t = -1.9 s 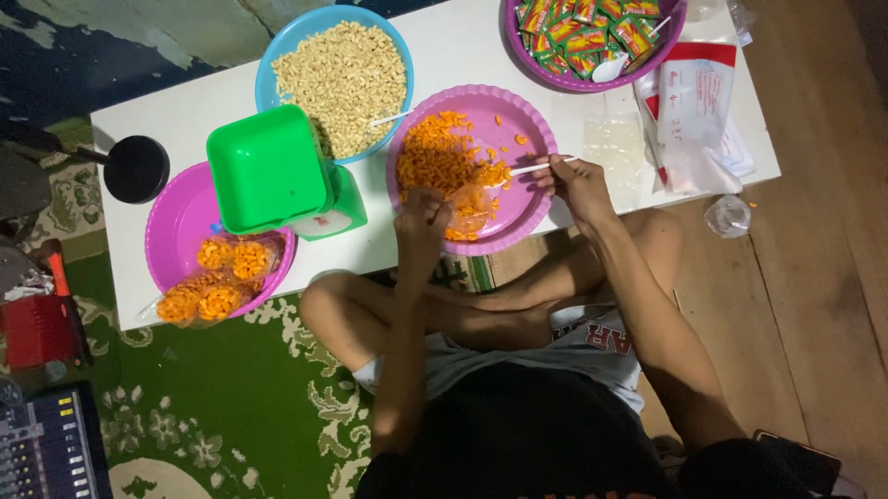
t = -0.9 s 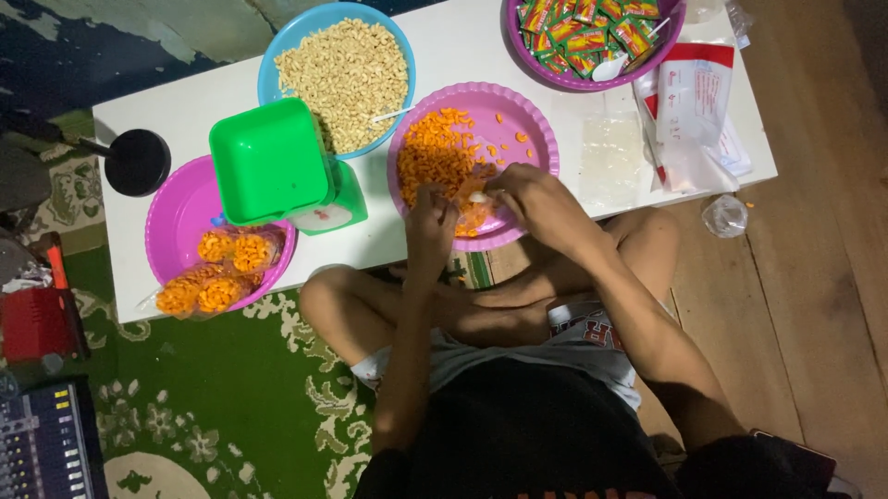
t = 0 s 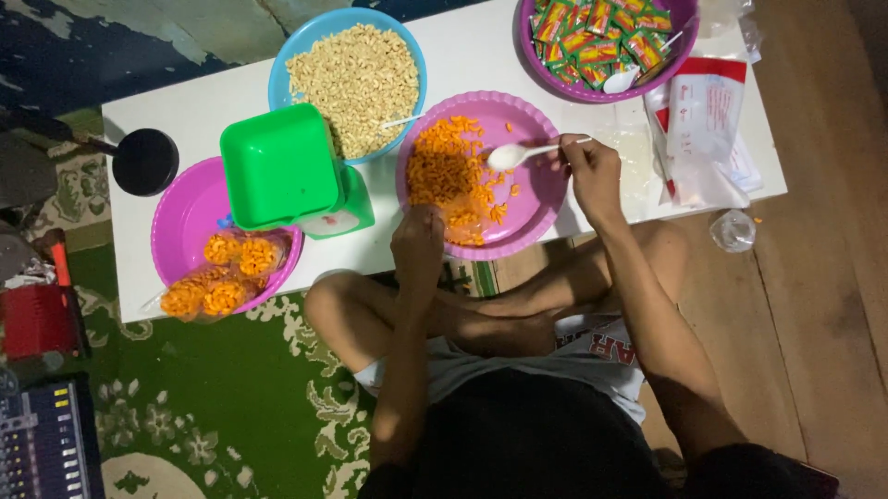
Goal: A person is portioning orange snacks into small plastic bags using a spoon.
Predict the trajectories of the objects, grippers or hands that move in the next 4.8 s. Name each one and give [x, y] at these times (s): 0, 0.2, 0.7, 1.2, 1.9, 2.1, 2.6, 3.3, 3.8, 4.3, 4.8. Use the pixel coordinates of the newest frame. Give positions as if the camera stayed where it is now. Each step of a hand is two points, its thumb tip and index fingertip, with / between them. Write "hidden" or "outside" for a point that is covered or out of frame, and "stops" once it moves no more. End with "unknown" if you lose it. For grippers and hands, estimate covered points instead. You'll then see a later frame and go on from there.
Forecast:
white plastic spoon: [530, 152] [521, 125] [469, 137] [502, 156] [513, 186] [501, 197] [482, 227] [495, 204] [549, 173] [494, 195] [511, 195]
small clear plastic bag: [462, 216] [463, 215] [460, 218] [466, 215] [477, 210] [477, 215] [474, 225] [466, 225] [459, 219] [443, 214] [447, 208]
left hand: [434, 213]/[434, 218] [436, 219]/[433, 220] [434, 217]/[438, 214] [440, 215]/[439, 216] [451, 206]/[455, 207] [450, 208]/[457, 211] [446, 210]/[455, 212] [441, 221]/[437, 227] [434, 214]/[434, 213] [414, 213]/[421, 212] [416, 208]/[423, 209]
right hand: [562, 140]/[549, 158] [539, 121]/[533, 119] [486, 126]/[480, 132] [531, 142]/[520, 148] [535, 166]/[527, 173] [514, 193]/[504, 198] [486, 219]/[485, 226] [512, 191]/[508, 201] [564, 149]/[563, 167] [492, 191]/[490, 200] [538, 180]/[526, 185]

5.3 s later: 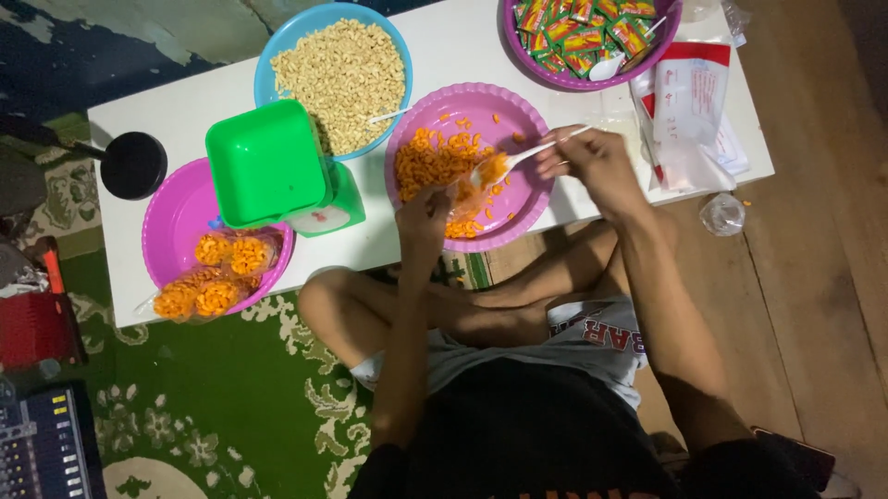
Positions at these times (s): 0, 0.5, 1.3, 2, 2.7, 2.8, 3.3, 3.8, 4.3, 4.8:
white plastic spoon: [520, 157] [472, 195] [446, 209] [526, 164] [497, 179] [510, 173] [507, 171] [468, 201] [461, 196] [466, 208]
small clear plastic bag: [465, 200] [461, 201] [444, 210] [425, 193] [418, 193] [422, 191] [470, 199] [458, 203] [456, 207] [459, 211]
left hand: [441, 192]/[445, 192] [435, 194]/[437, 193] [422, 202]/[422, 204] [393, 196]/[400, 208] [389, 200]/[394, 208] [392, 196]/[398, 206] [448, 194]/[447, 197] [429, 193]/[433, 208] stops
right hand: [557, 134]/[543, 141] [490, 187]/[486, 199] [458, 216]/[459, 221] [538, 148]/[533, 164] [526, 166]/[514, 172] [543, 161]/[534, 167] [534, 153]/[522, 162] [486, 197]/[479, 208] [482, 193]/[485, 204] [479, 198]/[473, 202]

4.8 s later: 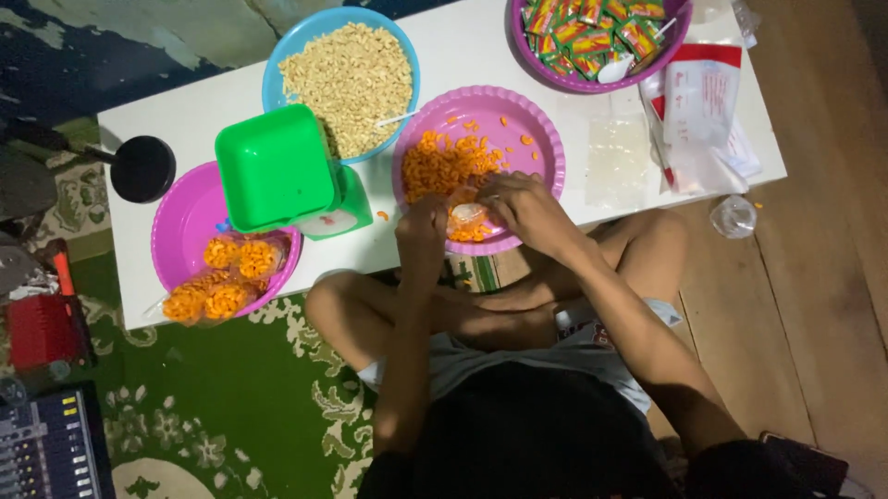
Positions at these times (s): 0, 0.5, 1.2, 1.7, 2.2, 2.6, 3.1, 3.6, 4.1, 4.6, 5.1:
white plastic spoon: [472, 211] [492, 173] [481, 163] [506, 158] [532, 153] [478, 195] [479, 199] [470, 206] [474, 208] [478, 203] [498, 181]
small clear plastic bag: [465, 213] [456, 210] [444, 207] [450, 207] [469, 205] [468, 209] [466, 210] [466, 214] [463, 215] [463, 211] [460, 208]
right hand: [485, 200]/[478, 205] [523, 165]/[517, 171] [500, 152]/[487, 157] [534, 149]/[525, 152] [571, 137]/[556, 142] [504, 195]/[491, 195] [500, 196]/[487, 203] [482, 216]/[480, 211] [493, 211]/[485, 215] [493, 205]/[492, 211] [525, 181]/[519, 186]

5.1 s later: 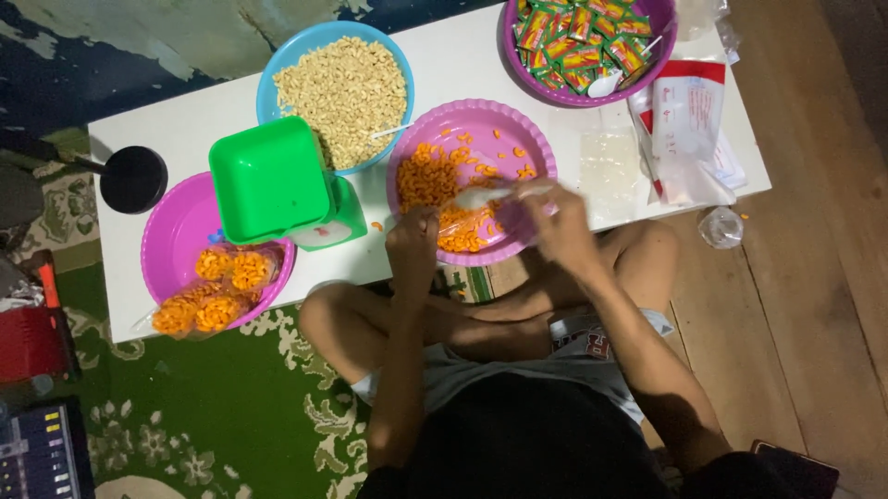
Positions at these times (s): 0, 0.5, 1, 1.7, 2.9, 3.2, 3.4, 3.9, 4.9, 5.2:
white plastic spoon: [495, 194] [514, 174] [478, 214] [530, 180] [474, 209] [471, 220] [471, 217] [462, 212] [467, 222] [470, 218]
small clear plastic bag: [457, 220] [438, 216] [425, 213] [446, 211] [462, 223] stops
left hand: [429, 215]/[430, 226] [404, 216]/[407, 223] [393, 220]/[396, 220] [421, 212]/[419, 213] [436, 212]/[438, 217] [438, 216]/[437, 227] [440, 219]/[443, 218] [437, 218]/[430, 219] [429, 221]/[424, 238] [429, 221]/[420, 240]
right hand: [522, 194]/[516, 199] [527, 169]/[519, 185] [484, 202]/[479, 207] [573, 161]/[559, 169] [498, 202]/[488, 205] [493, 212]/[482, 221] stops

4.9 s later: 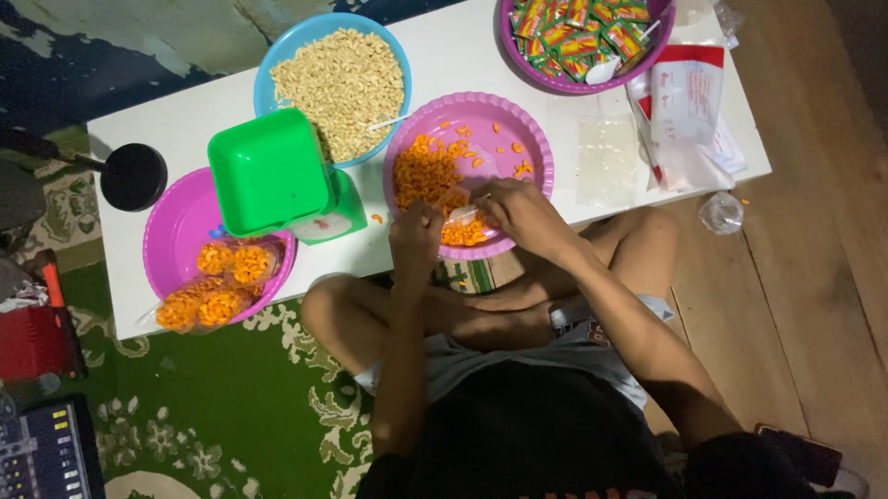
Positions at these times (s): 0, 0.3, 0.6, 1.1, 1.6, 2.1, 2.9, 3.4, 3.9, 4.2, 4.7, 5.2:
white plastic spoon: [468, 209] [471, 204] [472, 194] [509, 164] [517, 191] [484, 214] [535, 169] [484, 194] [487, 202] [486, 201] [492, 198] [482, 215]
small clear plastic bag: [459, 216] [462, 213] [463, 210] [455, 210] [435, 200] [428, 202] [467, 205] [472, 209] [471, 215] stops
left hand: [430, 209]/[425, 226] [430, 209]/[421, 228] [434, 213]/[425, 228] [423, 213]/[427, 224] [406, 210]/[401, 224] [398, 209]/[395, 227] [441, 204]/[440, 216] [451, 202]/[449, 217] [446, 206]/[440, 223] [446, 208]/[439, 226] [445, 210]/[442, 228] [450, 209]/[445, 219]
right hand: [483, 203]/[478, 213] [487, 197]/[478, 206] [491, 196]/[486, 201] [535, 152]/[535, 169] [530, 178]/[525, 185] [486, 204]/[484, 216] [568, 152]/[552, 158] [508, 187]/[497, 194] [503, 199]/[499, 210] [506, 192]/[503, 203] [518, 196]/[511, 208] [500, 208]/[490, 214]

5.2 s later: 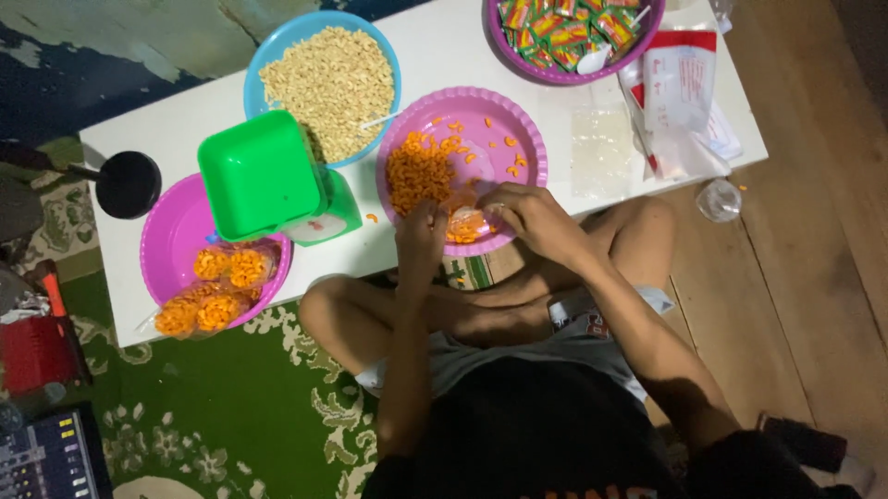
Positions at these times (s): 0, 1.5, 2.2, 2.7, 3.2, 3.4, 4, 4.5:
white plastic spoon: [472, 215] [472, 208] [527, 145] [456, 145] [470, 172] [489, 166] [502, 180] [487, 188]
small clear plastic bag: [463, 218] [462, 215] [449, 215] [428, 218] [431, 213] [443, 212] [472, 208] [473, 210]
left hand: [442, 210]/[437, 220] [438, 213]/[431, 230] [421, 214]/[417, 228] [402, 221]/[401, 233] [408, 220]/[407, 229] [418, 216]/[415, 228] [452, 204]/[446, 211] [450, 203]/[447, 220]
right hand: [489, 207]/[479, 213] [488, 207]/[483, 214] [549, 135]/[543, 150] [469, 137]/[463, 144] [485, 158]/[475, 163] [519, 149]/[508, 154] [517, 162]/[516, 171] [505, 181]/[502, 194]

